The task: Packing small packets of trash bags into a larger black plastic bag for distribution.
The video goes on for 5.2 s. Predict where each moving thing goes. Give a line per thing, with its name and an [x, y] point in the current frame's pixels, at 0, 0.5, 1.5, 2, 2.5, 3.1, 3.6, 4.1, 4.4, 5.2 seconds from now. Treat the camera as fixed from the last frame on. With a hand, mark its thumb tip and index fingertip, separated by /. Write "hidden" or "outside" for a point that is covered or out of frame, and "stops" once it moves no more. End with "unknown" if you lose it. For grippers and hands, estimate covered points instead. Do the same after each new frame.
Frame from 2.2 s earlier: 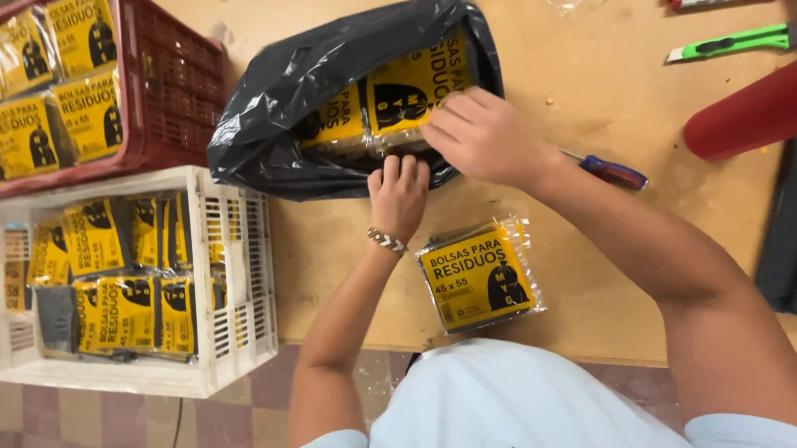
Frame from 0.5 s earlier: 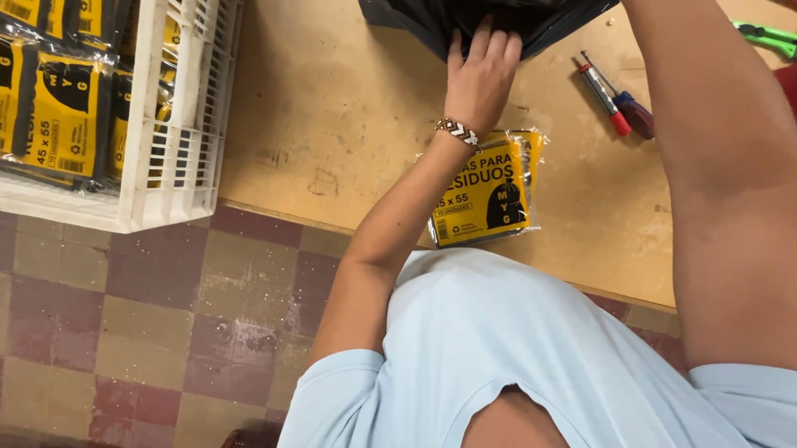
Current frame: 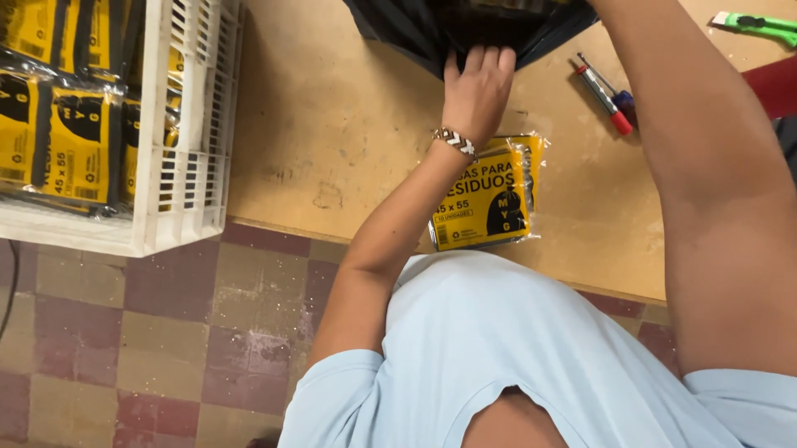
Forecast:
large black plastic bag: [473, 25] outside outside outside outside outside outside outside outside outside
left hand: [490, 74]/[503, 62] [497, 77]/[504, 56] [500, 75]/[506, 46] [494, 75]/[509, 55] [488, 83]/[506, 57] [495, 83]/[506, 51] [493, 91]/[504, 68] [490, 94]/[504, 64] [490, 93]/[507, 58] [492, 86]/[506, 61]

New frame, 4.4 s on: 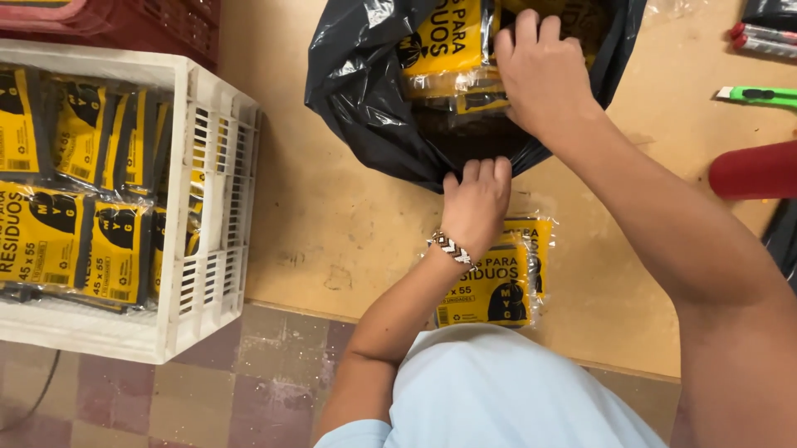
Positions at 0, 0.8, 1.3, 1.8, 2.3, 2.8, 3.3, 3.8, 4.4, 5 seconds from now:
large black plastic bag: [471, 77] [470, 80] [473, 73] [477, 68] [476, 69] [477, 68] [470, 67] [468, 92] [516, 98] [529, 98]
bunch of yellow trash bag packets: [493, 56] [491, 53] [495, 50] [499, 45] [500, 45] [501, 45] [489, 52] [516, 76] [557, 108] [535, 130]
left hand: [486, 198]/[499, 171] [487, 193]/[499, 173] [491, 196]/[500, 175] [495, 186]/[505, 171] [499, 185]/[506, 170] [497, 186]/[506, 172] [502, 160]/[505, 151] [537, 118]/[562, 99] [523, 113]/[565, 89] [554, 119]/[571, 128]
right hand: [514, 94]/[517, 44] [533, 72]/[527, 43] [535, 63]/[527, 48] [543, 69]/[531, 50] [544, 66]/[533, 51] [545, 68]/[533, 51] [519, 120]/[540, 22] [562, 158]/[558, 148] [552, 152]/[553, 153] [547, 155]/[559, 137]

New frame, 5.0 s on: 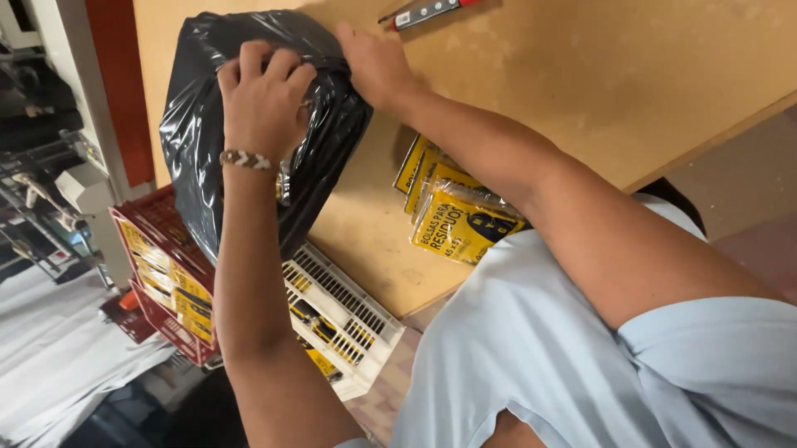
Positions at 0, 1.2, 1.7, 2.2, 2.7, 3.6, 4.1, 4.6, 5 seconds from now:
large black plastic bag: [264, 124] [271, 117] [273, 115] [277, 110] stops
bunch of yellow trash bag packets: [289, 137] [283, 133] [286, 135] [288, 131] [290, 129] [288, 130] [266, 131] stops
left hand: [292, 101]/[309, 82] [260, 106]/[291, 87] [275, 110]/[276, 117] [277, 89]/[285, 107] [284, 86]/[293, 102] [292, 93]/[300, 101] [293, 83]/[306, 98] [322, 105]/[312, 95] [299, 95]/[314, 92]
right hand: [371, 67]/[349, 55] [341, 104]/[341, 102] [348, 100]/[342, 99] [353, 98]/[341, 99] [353, 96]/[341, 98] [353, 97]/[341, 98] [340, 107]/[341, 101] [346, 98]/[353, 97] [349, 96]/[349, 97]

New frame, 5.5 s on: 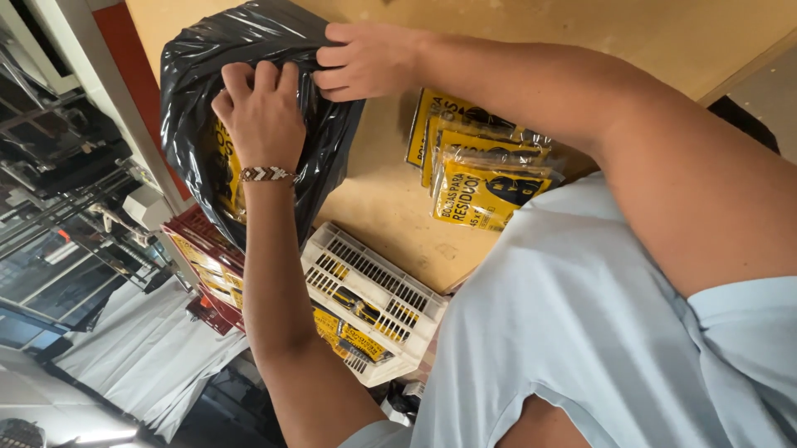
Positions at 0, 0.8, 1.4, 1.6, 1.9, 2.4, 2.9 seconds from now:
large black plastic bag: [259, 112] [260, 112] [259, 113] [260, 114] [259, 115] [262, 118] [256, 137]
left hand: [276, 98]/[288, 83] [267, 104]/[293, 79] [272, 102]/[290, 97] [276, 100]/[287, 101] [278, 97]/[287, 102] [297, 106]/[290, 99] [275, 88]/[292, 107]
right hand: [330, 86]/[328, 86] [337, 77]/[326, 82] [333, 77]/[323, 82] [323, 77]/[317, 81] [324, 81]/[318, 85] [329, 89]/[337, 89] [335, 103]/[329, 94]

